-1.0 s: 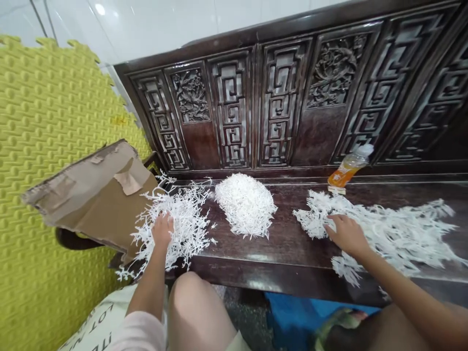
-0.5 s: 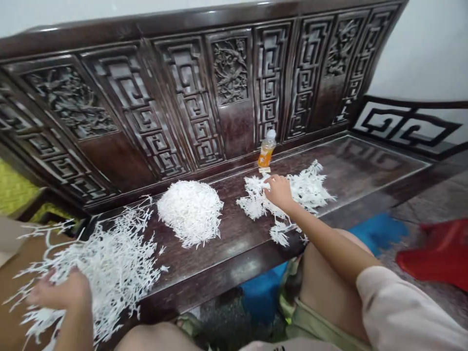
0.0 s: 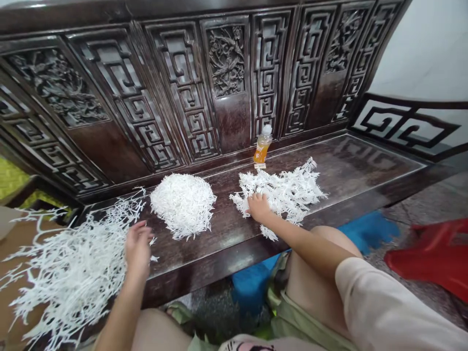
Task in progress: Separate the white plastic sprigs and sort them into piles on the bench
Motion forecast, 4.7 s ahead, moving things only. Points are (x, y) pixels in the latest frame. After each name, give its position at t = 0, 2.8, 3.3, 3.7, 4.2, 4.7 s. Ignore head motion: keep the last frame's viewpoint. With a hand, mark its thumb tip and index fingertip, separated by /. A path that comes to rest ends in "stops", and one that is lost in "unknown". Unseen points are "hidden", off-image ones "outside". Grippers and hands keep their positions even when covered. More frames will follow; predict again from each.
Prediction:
white plastic branching sprig: hidden hidden hidden hidden outside (215, 226)
pile of leafy white plastic sprigs: (282, 195) hidden hidden hidden (286, 201) (274, 209)
left hand: (145, 231)/(143, 223) (215, 252)/(217, 255) (215, 253)/(216, 256) (213, 254)/(215, 258) (218, 250)/(221, 239) unknown

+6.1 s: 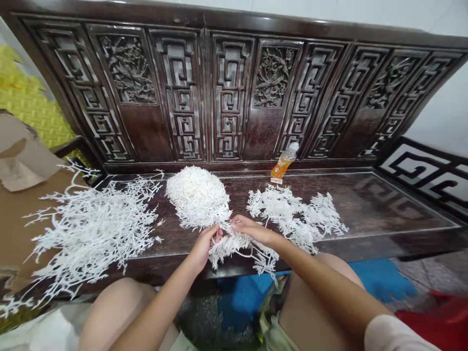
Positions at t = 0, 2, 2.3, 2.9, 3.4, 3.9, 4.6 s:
white plastic branching sprig: (238, 248) (207, 236) (209, 236) (196, 235) (187, 234) (187, 238) (166, 210)
left hand: (220, 224)/(222, 235) (195, 210)/(198, 217) (204, 213)/(208, 223) (188, 206)/(193, 212) (182, 204)/(189, 207) (181, 204)/(189, 205) (162, 199)/(169, 205)
right hand: (232, 225)/(231, 227) (257, 225)/(257, 227) (271, 188)/(272, 205) (310, 180)/(310, 188) (282, 190)/(288, 196) (235, 228)/(235, 219) (218, 240)/(225, 249)

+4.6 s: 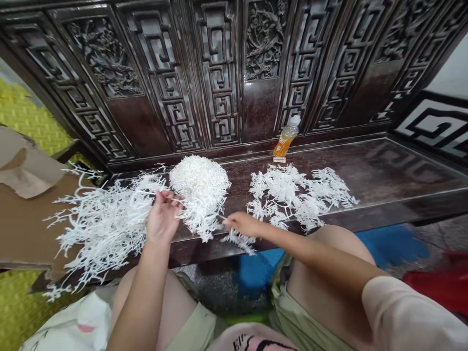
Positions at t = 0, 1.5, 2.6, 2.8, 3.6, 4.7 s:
white plastic branching sprig: (165, 200) (219, 214) (209, 219) (216, 220) (217, 220) (213, 222)
left hand: (159, 190)/(166, 195) (225, 212)/(226, 205) unknown
right hand: (221, 223)/(229, 231) (242, 188)/(238, 199) (226, 219)/(227, 212) (227, 214)/(227, 213) (233, 209)/(236, 209) (248, 184)/(251, 184)

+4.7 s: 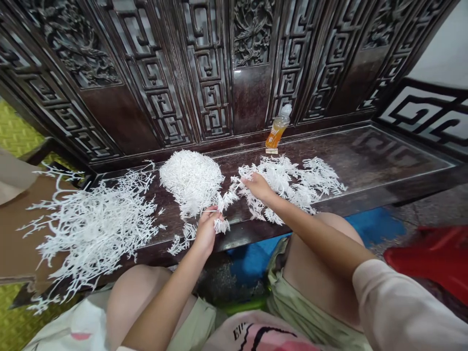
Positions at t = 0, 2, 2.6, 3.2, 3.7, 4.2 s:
white plastic branching sprig: (208, 218) hidden (156, 205) (163, 215) (221, 219) (243, 216)
pile of leafy white plastic sprigs: (291, 183) (291, 183) (296, 181) (320, 173) stops
right hand: (242, 177)/(245, 177) (290, 166)/(299, 164) (258, 213)/(249, 196) (255, 193)/(256, 181) (237, 209)/(224, 208) (237, 202)/(241, 211)

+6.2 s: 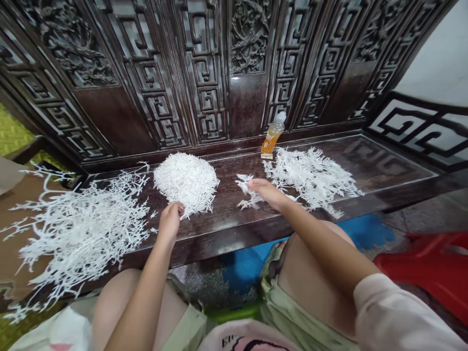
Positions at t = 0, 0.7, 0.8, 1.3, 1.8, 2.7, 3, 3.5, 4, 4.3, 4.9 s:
white plastic branching sprig: (250, 191) (229, 215) (227, 214) (221, 210) (251, 193) (230, 217) (227, 217) (253, 184) (229, 214) (227, 219) (224, 213)
left hand: (181, 204)/(186, 207) (212, 205)/(217, 204) (219, 208)/(223, 209) (217, 213)/(218, 220) (188, 207)/(191, 206) (219, 213)/(223, 217) (218, 213)/(218, 218) (194, 213)/(196, 218) (219, 210)/(222, 213) (226, 213)/(225, 215) (216, 215)/(218, 220)
right hand: (249, 180)/(250, 185) (224, 207)/(224, 209) (222, 207)/(223, 210) (222, 206)/(225, 212) (243, 184)/(247, 190) (220, 212)/(222, 217) (224, 210)/(229, 217) (247, 181)/(250, 188) (227, 206)/(231, 212) (223, 208)/(226, 213) (227, 206)/(226, 211)

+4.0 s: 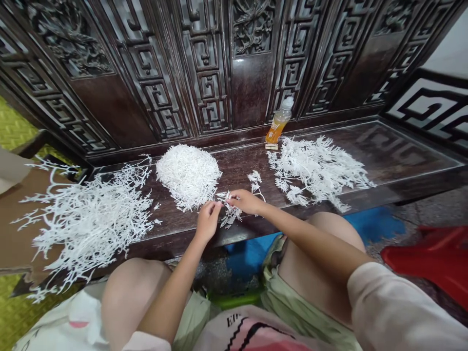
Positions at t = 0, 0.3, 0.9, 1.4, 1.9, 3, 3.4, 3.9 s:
left hand: (219, 203)/(222, 207) (225, 206)/(225, 208) (215, 209)/(217, 214) (194, 199)/(193, 194) (224, 208)/(225, 210) (218, 204)/(221, 204) (223, 206)/(224, 204) (226, 211)/(226, 220)
right hand: (227, 200)/(231, 206) (222, 202)/(225, 207) (226, 199)/(226, 204) (230, 200)/(233, 204) (225, 209)/(228, 213) (225, 203)/(228, 208) (226, 205)/(228, 210) (226, 211)/(228, 216)

